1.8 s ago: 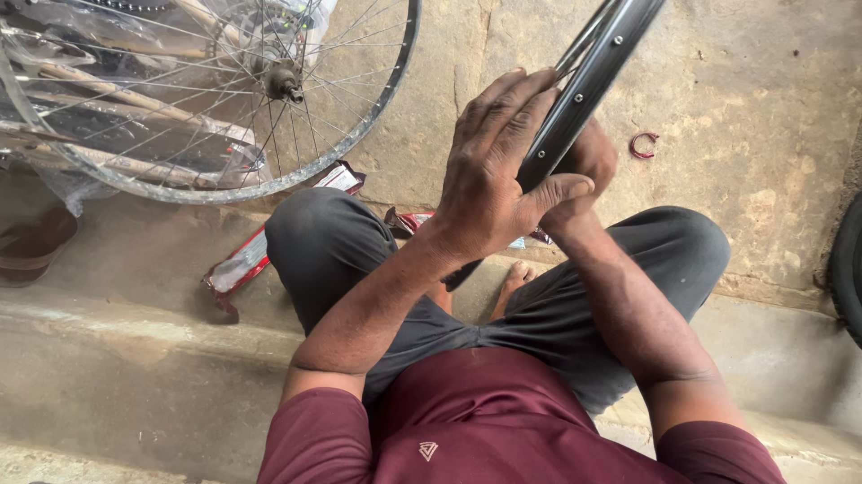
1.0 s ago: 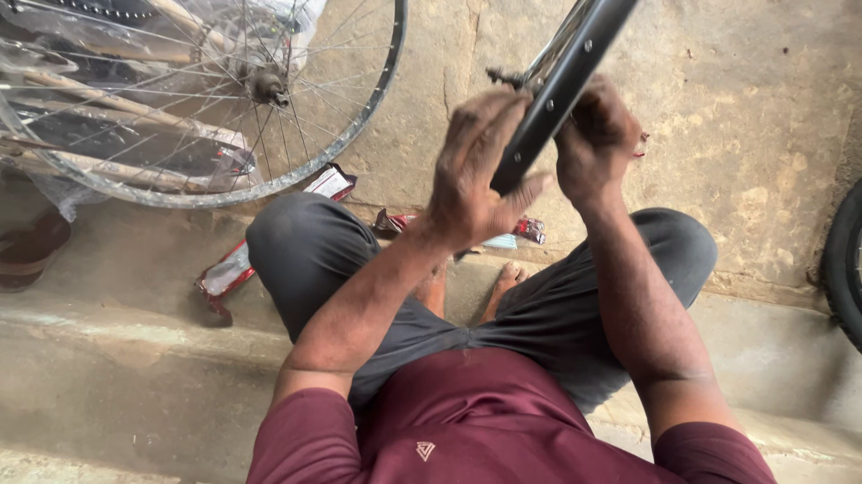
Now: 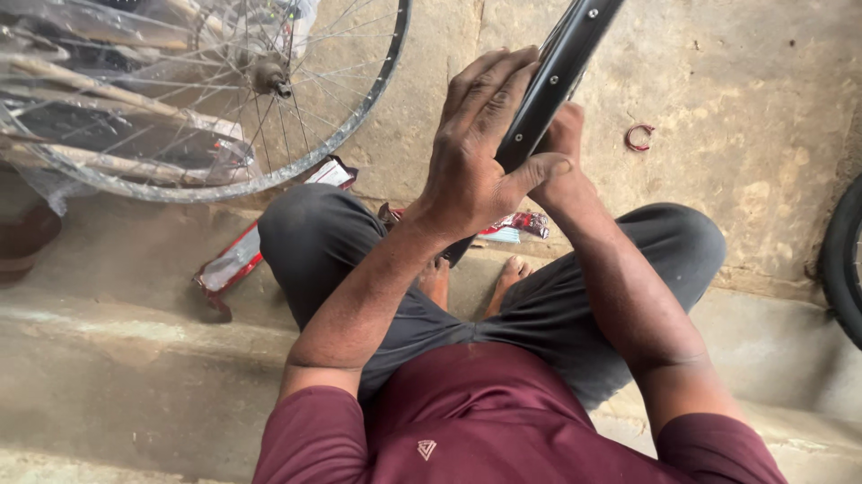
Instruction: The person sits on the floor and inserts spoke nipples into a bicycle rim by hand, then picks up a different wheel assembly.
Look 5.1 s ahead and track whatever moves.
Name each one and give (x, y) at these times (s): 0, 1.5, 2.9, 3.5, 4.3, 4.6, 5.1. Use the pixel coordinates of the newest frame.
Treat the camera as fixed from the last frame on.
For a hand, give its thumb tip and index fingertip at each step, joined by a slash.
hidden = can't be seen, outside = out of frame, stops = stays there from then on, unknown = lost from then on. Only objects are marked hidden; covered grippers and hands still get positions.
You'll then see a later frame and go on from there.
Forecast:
black-rimmed spoked bicycle wheel: (544, 97) (547, 92) (543, 105) (554, 101) (545, 86) (549, 88) (520, 65)
left hand: (564, 170)/(527, 72) (570, 168)/(528, 72) (580, 180)/(537, 67) (583, 171)/(538, 68) (574, 163)/(535, 61) (576, 170)/(536, 64) (551, 133)/(515, 53)
right hand: (495, 137)/(512, 122) (524, 140)/(542, 121) (556, 157)/(545, 131) (520, 141)/(526, 112) (544, 120)/(524, 103) (522, 138)/(531, 106) (516, 138)/(528, 128)

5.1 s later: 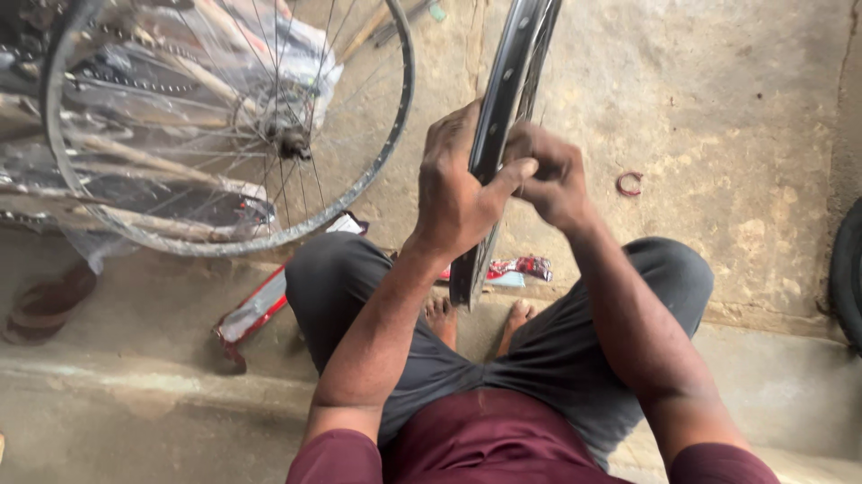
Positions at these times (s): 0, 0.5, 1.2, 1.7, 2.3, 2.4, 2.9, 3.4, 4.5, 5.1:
black-rimmed spoked bicycle wheel: (501, 114) (516, 102) (513, 113) (504, 123) (496, 126) (502, 132) (508, 138) (518, 139) (518, 138) (526, 138)
left hand: (532, 170)/(496, 105) (532, 176)/(504, 104) (534, 180)/(488, 93) (534, 180)/(490, 96) (526, 187)/(480, 101) (531, 190)/(488, 105) (538, 193)/(497, 108) (546, 198)/(504, 116) (554, 201)/(508, 112) (561, 202)/(515, 110)
right hand: (504, 176)/(514, 167) (512, 149)/(492, 134) (469, 170)/(477, 158) (507, 160)/(501, 152) (484, 171)/(493, 148) (467, 172)/(480, 163) (502, 159)/(512, 152) (486, 172)/(500, 166) (515, 163)/(531, 146) (532, 177)/(517, 151)

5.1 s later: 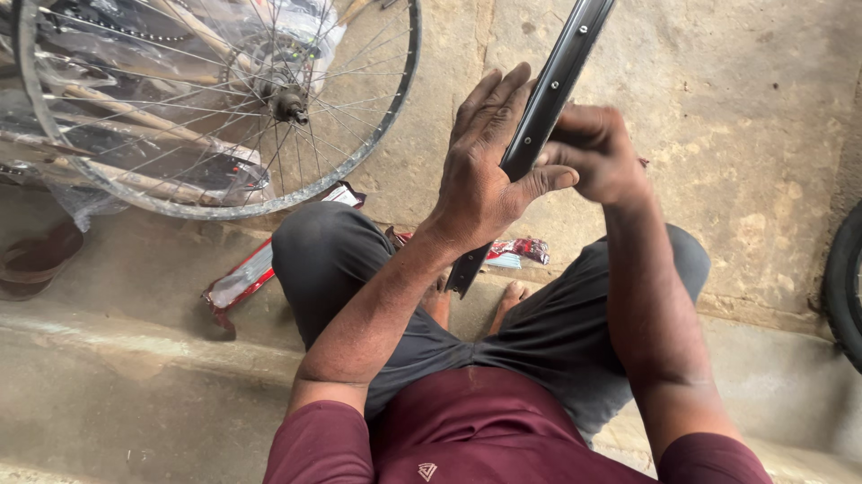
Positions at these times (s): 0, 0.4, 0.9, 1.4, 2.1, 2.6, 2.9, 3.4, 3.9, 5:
black-rimmed spoked bicycle wheel: (540, 114) (546, 119) (542, 117) (525, 112) (534, 92) (556, 88) (529, 95) (535, 95) (521, 96) (532, 110)
left hand: (573, 184)/(530, 83) (577, 182)/(533, 86) (579, 180)/(534, 79) (557, 159)/(531, 104) (556, 172)/(514, 74) (562, 181)/(528, 83) (554, 162)/(516, 67) (558, 161)/(519, 72) (553, 165)/(517, 72) (553, 172)/(527, 86)
right hand: (543, 156)/(529, 128) (506, 154)/(515, 153) (535, 134)/(544, 118) (542, 148)/(537, 134) (532, 145)/(519, 119) (520, 138)/(536, 135) (521, 157)/(527, 148) (499, 147)/(499, 123) (501, 125)/(517, 126) (539, 152)/(514, 141)

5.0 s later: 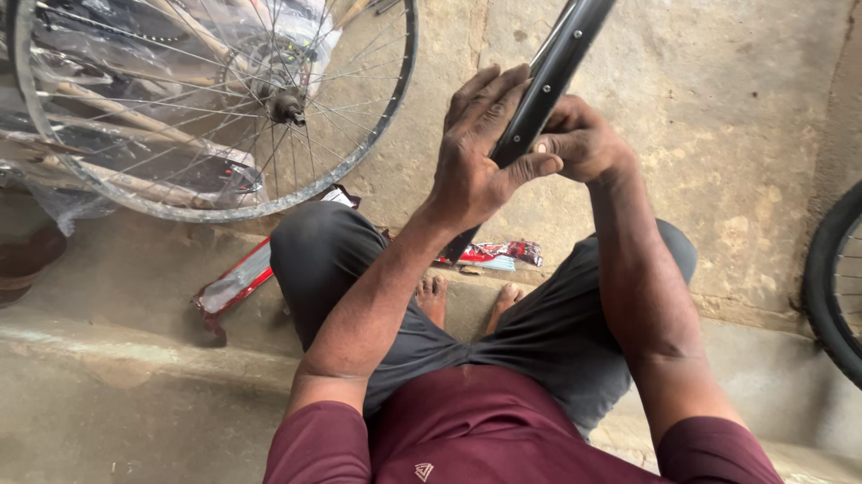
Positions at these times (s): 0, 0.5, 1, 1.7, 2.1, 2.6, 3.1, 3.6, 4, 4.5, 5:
black-rimmed spoked bicycle wheel: (533, 110) (507, 113) (542, 111) (530, 109) (518, 105) (516, 104) (517, 108) (507, 107) stops
small round metal spoke key: hidden hidden hidden hidden (541, 117) hidden hidden hidden hidden hidden (518, 129)
left hand: (554, 170)/(529, 87) (542, 162)/(514, 82) (552, 190)/(537, 94) (557, 157)/(519, 74) (546, 152)/(508, 70) (550, 152)/(506, 63) (549, 161)/(515, 67) (540, 144)/(499, 57) (544, 147)/(497, 57) (536, 146)/(492, 62) (545, 154)/(509, 74)
right hand: (539, 152)/(515, 140) (502, 125)/(518, 130) (527, 163)/(511, 145) (499, 140)/(507, 127) (526, 136)/(532, 125) (536, 144)/(521, 122) (525, 132)/(510, 123) (478, 127)/(477, 114) (524, 148)/(511, 128) (505, 141)/(506, 132) (499, 148)/(498, 128)

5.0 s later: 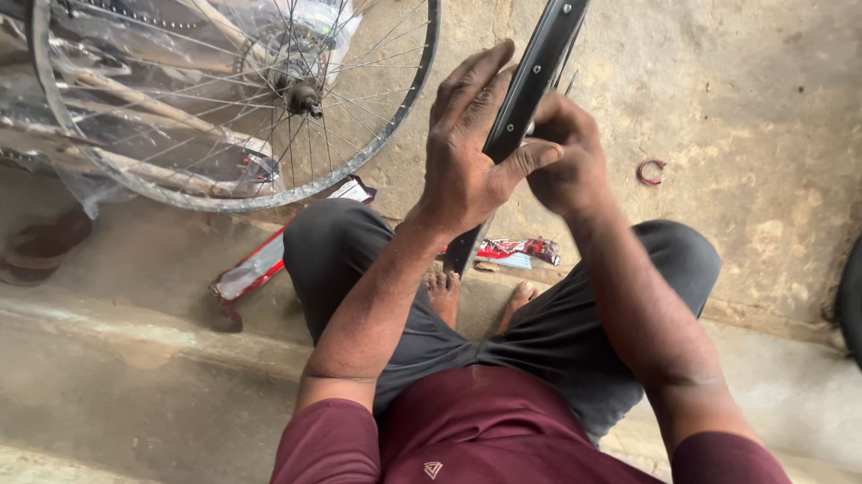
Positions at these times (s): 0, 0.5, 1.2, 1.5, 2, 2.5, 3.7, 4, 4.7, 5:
black-rimmed spoked bicycle wheel: (517, 113) (530, 111) (521, 106) (526, 110) (536, 111) (522, 111) (531, 106) (527, 106) (518, 118) (518, 115)
small round metal spoke key: (529, 129) hidden hidden hidden hidden hidden hidden (582, 81) hidden hidden
right hand: (509, 149)/(508, 127) (497, 141)/(507, 125) (514, 154)/(520, 138) (490, 148)/(499, 134) (509, 120)/(530, 124) (537, 143)/(521, 119) (522, 107)/(534, 114) (560, 100)/(569, 102) (522, 127)/(532, 106) (511, 119)/(526, 111)

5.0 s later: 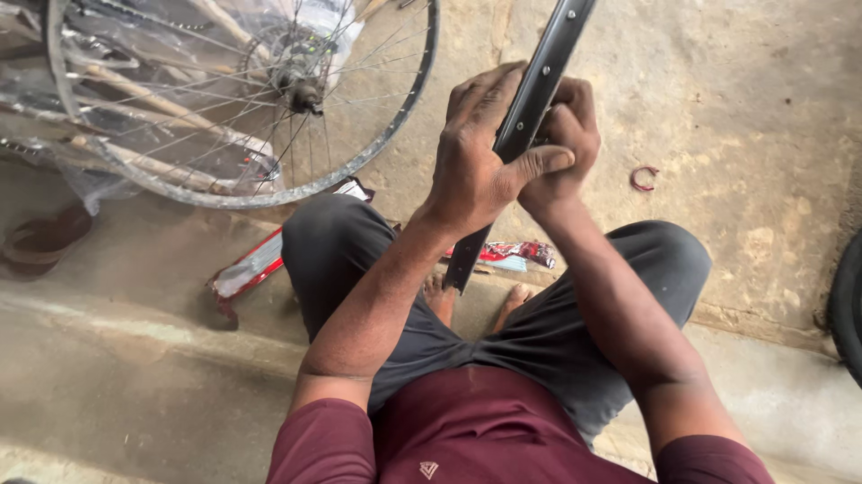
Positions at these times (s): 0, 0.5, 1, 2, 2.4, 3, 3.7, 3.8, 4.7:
black-rimmed spoked bicycle wheel: (525, 116) (550, 118) (549, 114) (556, 122) (553, 118) (546, 115) (554, 121) (551, 122) (542, 129)
left hand: (572, 167)/(533, 69) (585, 172)/(544, 79) (579, 177)/(544, 78) (588, 186)/(555, 83) (588, 177)/(549, 77) (580, 171)/(540, 74) (585, 185)/(550, 83) (582, 184)/(548, 85) (577, 179)/(544, 86)
right hand: (516, 121)/(531, 113) (529, 121)/(547, 106) (533, 141)/(549, 118) (567, 161)/(554, 127) (537, 118)/(549, 112) (542, 138)/(550, 114) (567, 157)/(540, 142) (560, 155)/(538, 133) (549, 149)/(546, 130)

